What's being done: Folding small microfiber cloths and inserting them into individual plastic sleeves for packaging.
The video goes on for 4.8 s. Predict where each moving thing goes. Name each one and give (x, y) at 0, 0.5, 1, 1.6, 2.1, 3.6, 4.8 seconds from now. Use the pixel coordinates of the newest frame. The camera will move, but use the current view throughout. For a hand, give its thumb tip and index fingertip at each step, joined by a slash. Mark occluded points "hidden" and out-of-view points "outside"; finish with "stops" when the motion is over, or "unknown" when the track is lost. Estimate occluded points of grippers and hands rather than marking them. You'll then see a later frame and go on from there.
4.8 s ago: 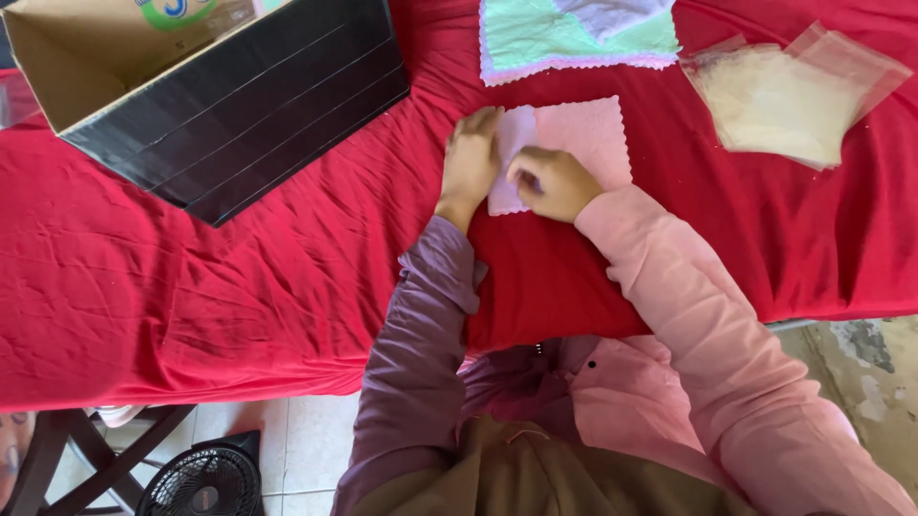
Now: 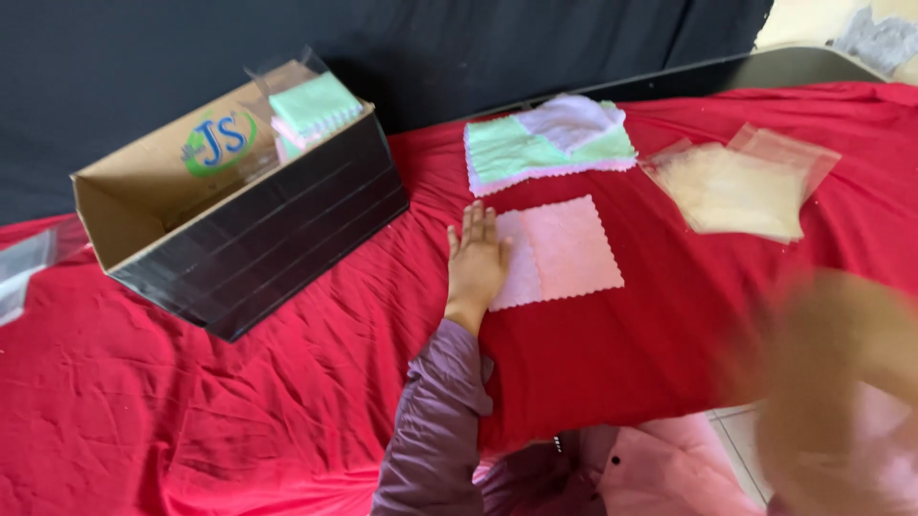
left hand: (506, 239)/(489, 208) (500, 241)/(476, 219) (506, 242)/(486, 223) (512, 244)/(490, 224) (532, 259)/(519, 228) (539, 250)/(515, 222) (490, 224)/(497, 215)

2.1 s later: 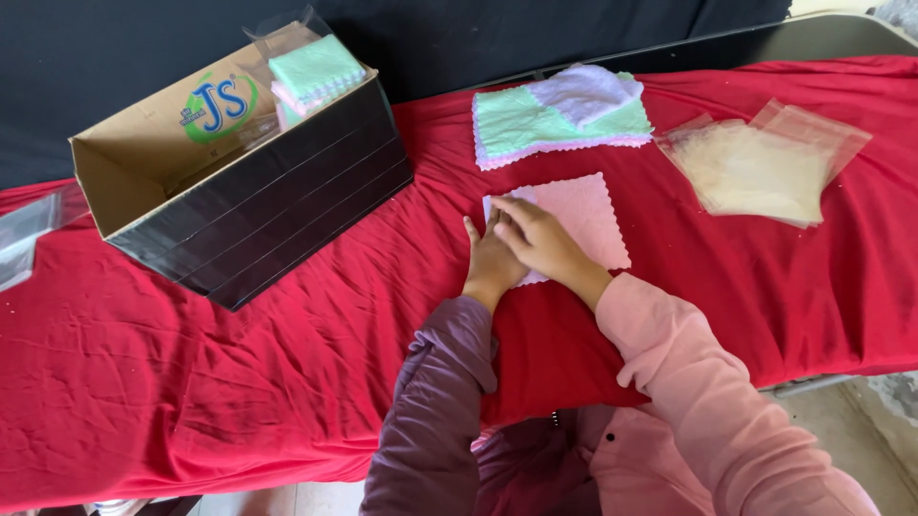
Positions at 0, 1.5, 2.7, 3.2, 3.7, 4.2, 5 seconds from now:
pink and lilac microfiber cloth: (559, 229) (558, 231) (541, 234) (525, 224) (521, 226) (517, 230) (524, 235)
left hand: (537, 243)/(525, 211) (544, 235)/(521, 205) (495, 206)/(503, 196) (498, 203)/(506, 195) (494, 194)/(501, 199) (484, 196)/(492, 203) (565, 278)/(525, 207)
right hand: (498, 224)/(490, 198) (579, 198)/(598, 171) (556, 237)/(577, 214) (514, 256)/(517, 253) (507, 275)/(510, 269) (501, 283)/(501, 279) (544, 237)/(532, 217)

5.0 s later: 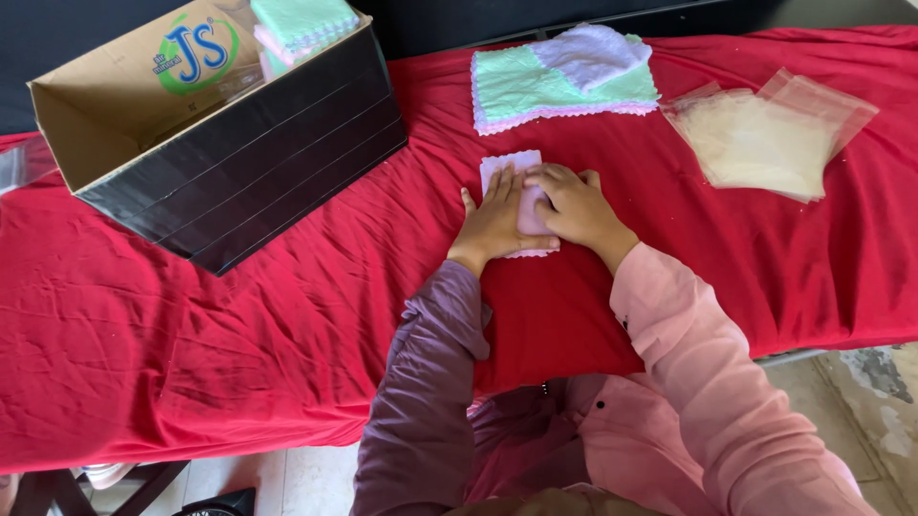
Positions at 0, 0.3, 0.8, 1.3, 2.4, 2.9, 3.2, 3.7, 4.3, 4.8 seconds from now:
pink and lilac microfiber cloth: (521, 204) (520, 203) (530, 189) (531, 181) (529, 185) stops
left hand: (562, 248)/(523, 175) (559, 246)/(519, 175) (481, 153)/(471, 148) (496, 179)/(470, 147) (485, 216)/(491, 204) (488, 204)/(495, 201) (515, 201)/(523, 172) (526, 201)/(516, 172) (501, 189)/(477, 170) (494, 194)/(472, 183)
right hand: (540, 206)/(529, 186) (537, 188)/(547, 167) (534, 196)/(527, 171) (569, 162)/(586, 138) (579, 202)/(577, 194) (591, 182)/(581, 187) (526, 191)/(510, 157) (535, 186)/(544, 163) (581, 175)/(596, 149) (564, 179)/(583, 160)

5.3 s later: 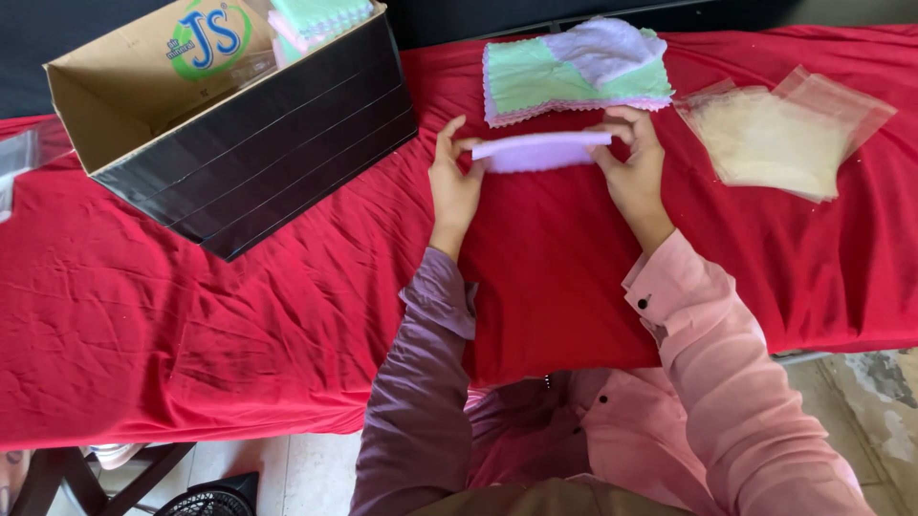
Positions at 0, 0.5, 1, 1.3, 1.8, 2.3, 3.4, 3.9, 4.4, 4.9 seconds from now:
pink and lilac microfiber cloth: (539, 151) (537, 183) (532, 184) (535, 180) (542, 174) (546, 168) (572, 166) (575, 174) stops
left hand: (480, 165)/(465, 120) (509, 187)/(520, 151) (526, 192)/(509, 164) (505, 191)/(482, 160) (516, 206)/(513, 178) (495, 169)/(472, 135) (559, 166)/(557, 144) (584, 177)/(578, 149) (583, 190)/(578, 155) (573, 197)/(556, 152)
right hand: (592, 147)/(606, 117) (561, 175)/(542, 142) (540, 187)/(548, 163) (577, 170)/(586, 144) (567, 180)/(562, 167) (594, 146)/(611, 115) (559, 149)/(556, 132) (597, 137)/(572, 144) (690, 124)/(677, 115) (526, 198)/(525, 142)

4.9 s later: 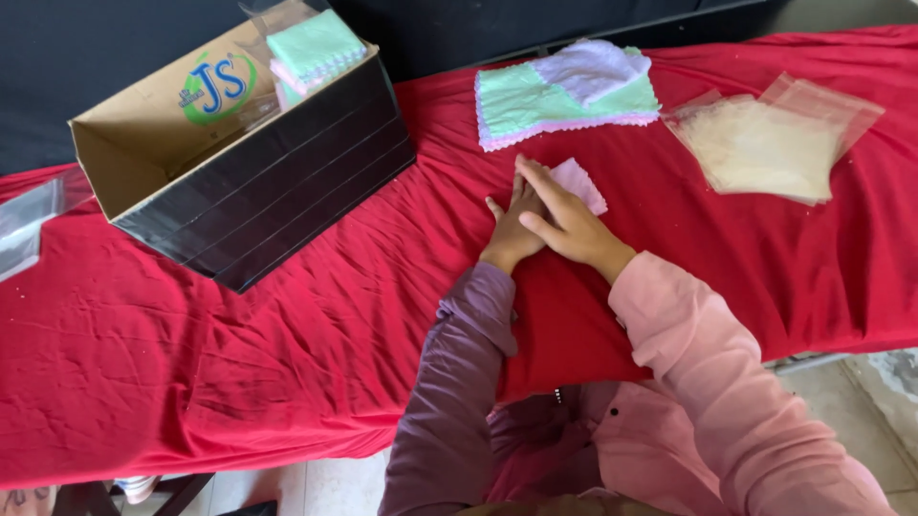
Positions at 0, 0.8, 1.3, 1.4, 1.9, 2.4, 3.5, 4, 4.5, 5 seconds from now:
pink and lilac microfiber cloth: (571, 192) (566, 198) (568, 198) (565, 198) (556, 188) (552, 198) stops
left hand: (568, 214)/(549, 171) (580, 224)/(553, 179) (537, 222)/(554, 187) (542, 212)/(552, 186) (532, 179)/(518, 158) (540, 193)/(520, 176) (523, 175)/(520, 162) (535, 184)/(527, 167) (542, 204)/(527, 177) (540, 205)/(530, 178)
right hand: (521, 218)/(517, 164) (581, 190)/(583, 162) (585, 181)/(599, 142) (555, 224)/(558, 165) (567, 175)/(582, 157) (578, 175)/(586, 164) (589, 155)/(587, 169) (572, 163)/(573, 159) (563, 200)/(565, 174) (585, 191)/(566, 173)

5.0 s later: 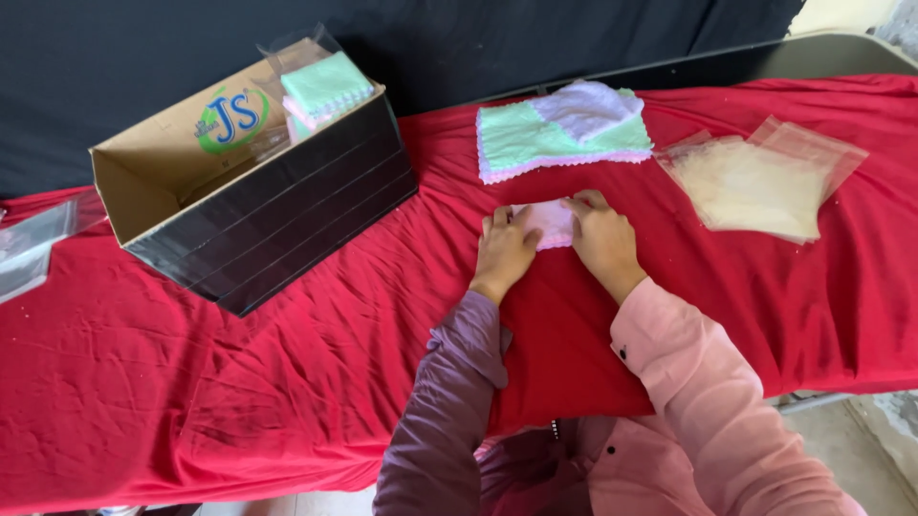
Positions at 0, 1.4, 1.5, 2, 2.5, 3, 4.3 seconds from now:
clear plastic sleeve: (800, 165) (800, 165) (777, 159) (635, 114) (581, 177) (675, 171) (677, 179)
left hand: (538, 232)/(528, 207) (551, 232)/(534, 204) (551, 233)/(534, 205) (536, 210)/(531, 196) (537, 229)/(532, 212) stops
right hand: (581, 219)/(562, 203) (713, 174)/(719, 173) (705, 172)/(729, 152) (594, 191)/(601, 175) (635, 183)/(624, 176) (745, 185)/(721, 167) (691, 161)/(684, 164)

